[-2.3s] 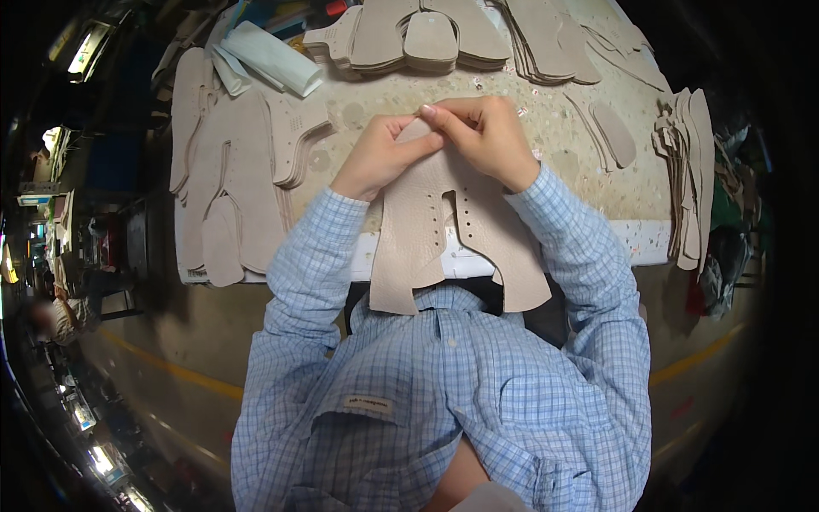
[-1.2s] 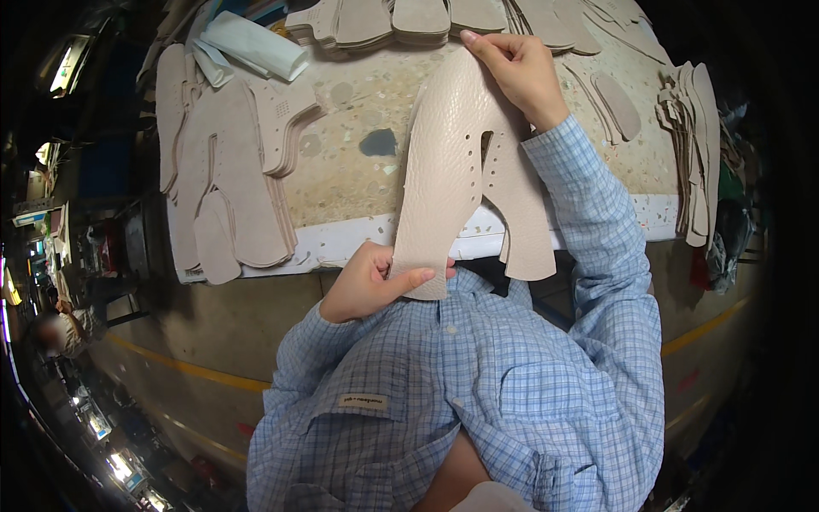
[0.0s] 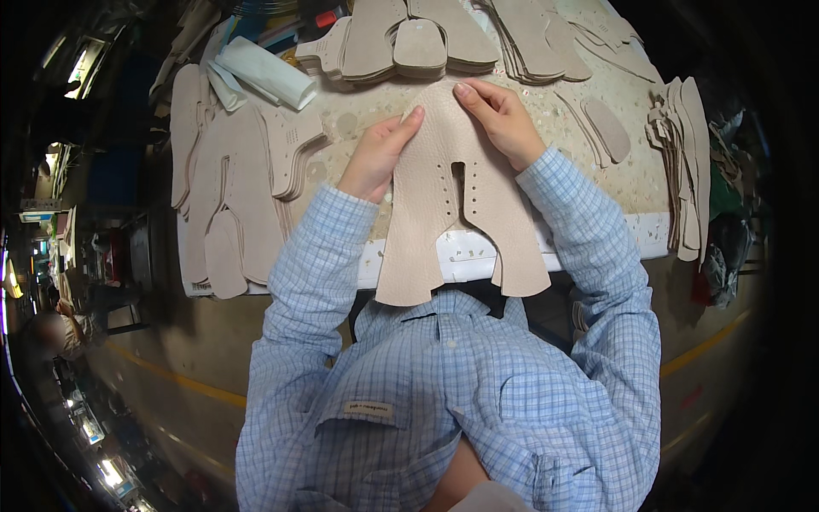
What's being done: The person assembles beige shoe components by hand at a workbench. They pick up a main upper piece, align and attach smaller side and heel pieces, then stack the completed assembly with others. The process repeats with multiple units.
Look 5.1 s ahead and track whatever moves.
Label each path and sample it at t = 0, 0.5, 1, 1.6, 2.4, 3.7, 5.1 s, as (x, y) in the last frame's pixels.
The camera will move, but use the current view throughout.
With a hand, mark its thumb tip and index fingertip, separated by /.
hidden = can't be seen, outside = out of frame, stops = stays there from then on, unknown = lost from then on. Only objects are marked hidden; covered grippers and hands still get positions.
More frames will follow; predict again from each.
beige shoe upper pair with eyelets: (454, 154) (453, 158) (447, 152) (443, 149) (446, 150) (429, 150) (465, 148)
left hand: (417, 109)/(433, 120) (399, 117)/(425, 122) (393, 112)/(422, 118) (390, 113)/(416, 116) (389, 116)/(413, 117) (392, 111)/(419, 113) (440, 134)/(434, 109)
right hand: (457, 88)/(447, 86) (460, 85)/(459, 97) (483, 45)/(482, 57) outside outside (451, 131)/(440, 117) (577, 109)/(581, 100)

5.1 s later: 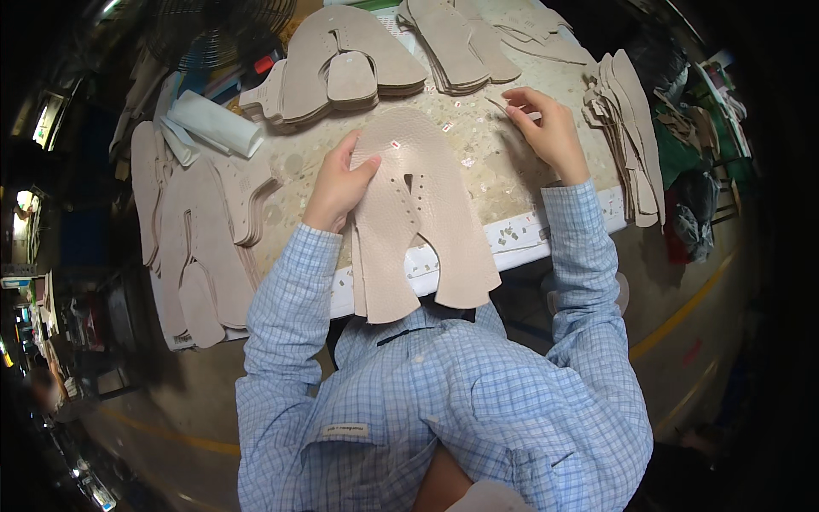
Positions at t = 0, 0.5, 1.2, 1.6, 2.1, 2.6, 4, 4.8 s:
beige shoe upper pair with eyelets: (407, 169) (402, 173) (429, 209) (437, 178) (384, 210) (402, 168) (373, 210) hidden
small stack of beige tongue and heel pieces: (518, 113) (528, 109) (384, 172) (387, 161) (373, 139) (356, 115) hidden hidden
rubber-banded bundle of folded beige uppers: (444, 41) (444, 41) (444, 41) (444, 41) (444, 41) (444, 41) (380, 126) (337, 146)
left hand: (381, 160)/(373, 137) (380, 177)/(351, 150) (361, 142)/(388, 146) (381, 155)/(382, 144) (367, 148)/(366, 139) (390, 157)/(393, 145) (319, 135)/(330, 120) (333, 145)/(333, 128)
right hand: (510, 109)/(512, 99) (531, 130)/(537, 115) (420, 165)/(388, 155) (475, 130)/(460, 130) (423, 126)/(392, 127) (395, 103)/(394, 100) (392, 105)/(393, 77) (373, 163)/(358, 145)

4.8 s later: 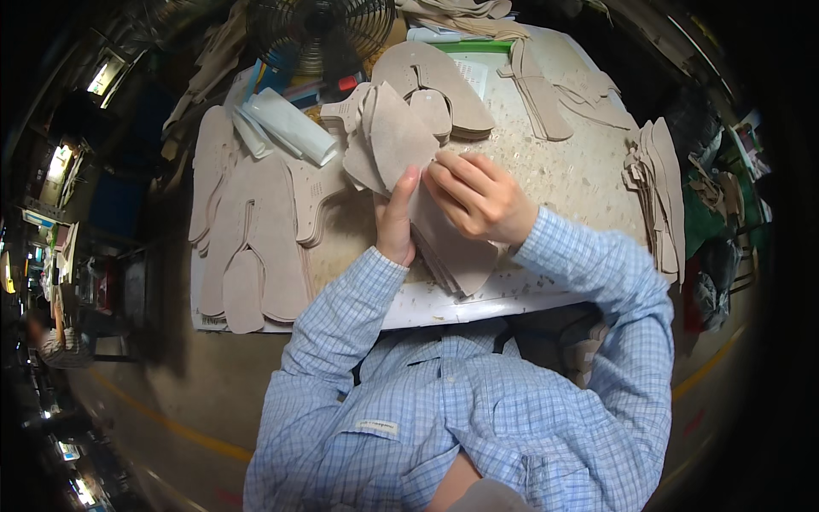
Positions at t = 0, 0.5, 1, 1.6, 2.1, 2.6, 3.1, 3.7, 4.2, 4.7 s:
rubber-banded bundle of folded beige uppers: (416, 173) (393, 171) (328, 173) (299, 166) (492, 212) (555, 293) (510, 214) (545, 175) (539, 64) (510, 78)
left hand: (410, 171)/(408, 156) (353, 159)/(377, 144) (258, 192)/(295, 121) (224, 205)/(261, 127) (405, 212)/(449, 189) (540, 277)/(533, 248) (469, 184)/(476, 180) (478, 120)/(468, 115) (472, 151)/(473, 139) (480, 178)/(489, 177)
right hand: (447, 194)/(438, 175) (461, 246)/(470, 233) (497, 246)/(500, 239) (521, 228)/(512, 217) (552, 183)/(479, 145) (590, 272)/(491, 187) (600, 166)/(580, 161) (515, 187)/(483, 183) (536, 91)/(520, 93) (505, 99)/(511, 99)

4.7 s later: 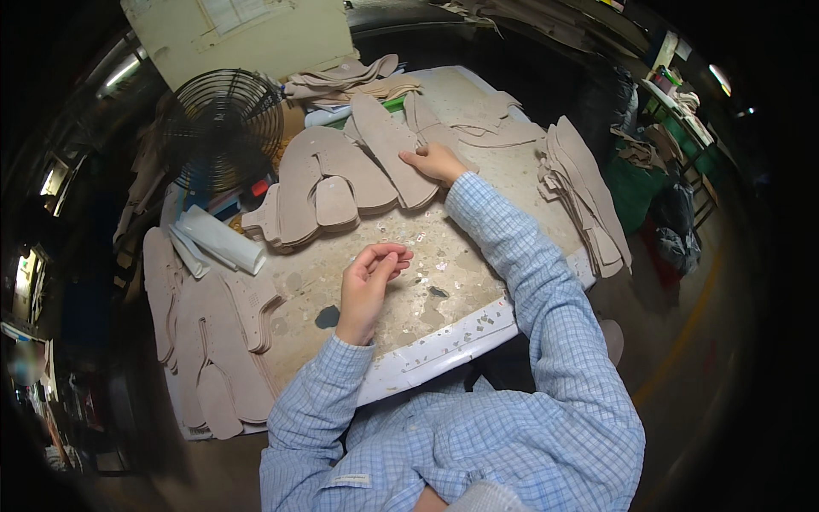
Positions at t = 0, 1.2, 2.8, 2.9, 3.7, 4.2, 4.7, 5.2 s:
beige shoe upper with eyelets: (496, 132) (518, 85) (360, 326) (360, 311) (363, 295) (370, 293) (387, 361) (407, 273)
beige shoe upper with eyelets: hidden (516, 92) (370, 318) (369, 304) (365, 298) (341, 301) stops
left hand: (391, 253)/(400, 248) (386, 250)/(396, 244) (297, 289)/(314, 267) (304, 281)/(313, 261) (333, 353)/(324, 349) (333, 352)/(327, 350) (355, 363)/(319, 333) (388, 398)/(362, 357)
right hand: (408, 157)/(414, 154) (540, 78)/(537, 67) (420, 252)/(405, 240) (411, 250)/(399, 239) (384, 311)/(370, 278) (383, 269)/(375, 243) (428, 334)/(433, 328) (415, 239)/(403, 210)

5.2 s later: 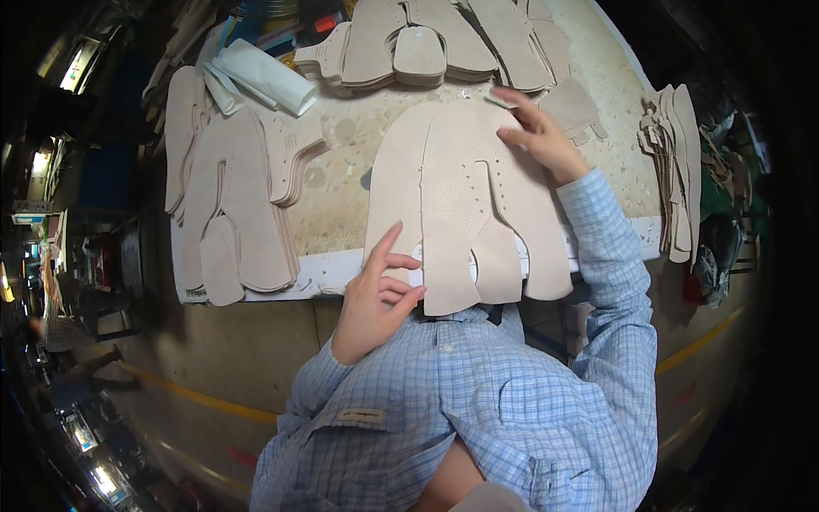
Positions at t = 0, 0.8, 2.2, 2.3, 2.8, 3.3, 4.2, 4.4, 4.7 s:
rubber-banded bundle of folded beige uppers: (509, 41) (509, 41) (509, 41) (509, 41) (500, 16) (499, 14) (503, 25) stops
beige shoe upper with eyelets: (482, 156) (499, 194) stops
perforated T-shaped beige heel pieces: (578, 118) (544, 116) (453, 164) (453, 164) (453, 164) (453, 164) (453, 164) (447, 164) (428, 143)
rounded beige tongue pieces: (569, 102) (552, 108) hidden hidden hidden hidden hidden hidden (455, 175)
left hand: (422, 293)/(406, 236) (419, 262)/(412, 218) (391, 211)/(392, 194) (392, 212)/(394, 196) (396, 213)/(395, 198) (397, 216)/(399, 201) (412, 205)/(404, 176) (418, 200)/(408, 167) (398, 125)/(392, 112)
right hand: (504, 123)/(498, 87) (553, 119)/(574, 91) (525, 61)/(541, 36) (529, 62)/(543, 37) (494, 49)/(513, 24) (499, 87)/(515, 35) (492, 120)/(494, 95) (487, 165)/(500, 148) (482, 183)/(503, 166)

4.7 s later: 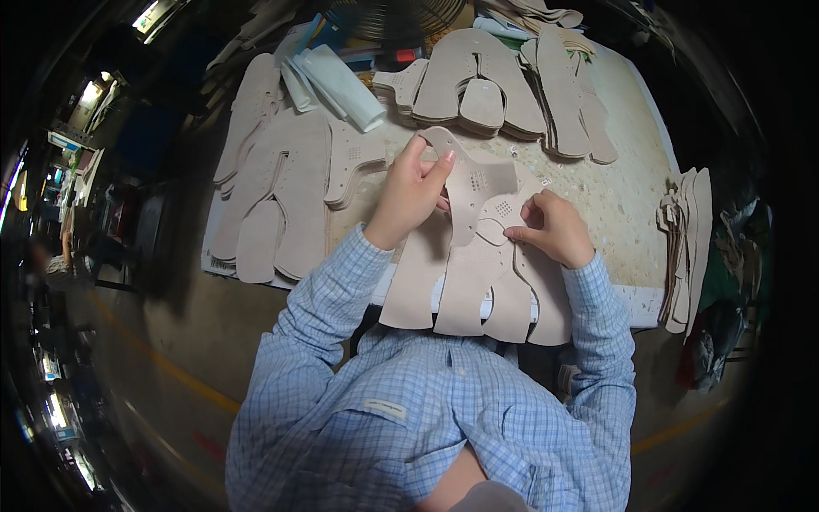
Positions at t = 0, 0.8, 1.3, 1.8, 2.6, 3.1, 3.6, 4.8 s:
perforated T-shaped beige heel pieces: (473, 186) (487, 177) (484, 177) (411, 171) (351, 153) stops
rounded beige tongue pieces: (493, 230) (493, 230) (493, 230) (493, 230) (493, 230) (493, 230) (493, 230) (489, 177)
left hand: (455, 163)/(451, 151) (471, 200)/(467, 155) (469, 195)/(466, 162) (391, 178)/(399, 150) (279, 191)/(271, 174) (258, 261)/(263, 275) (417, 212)/(404, 207) (451, 157)/(462, 146)
right hand: (511, 231)/(532, 220) (517, 157)/(511, 154) (512, 164)/(510, 159) (512, 167)/(505, 161) (521, 166)/(515, 162) (508, 174)/(500, 170) (541, 165)/(538, 160) (514, 157)/(506, 148)

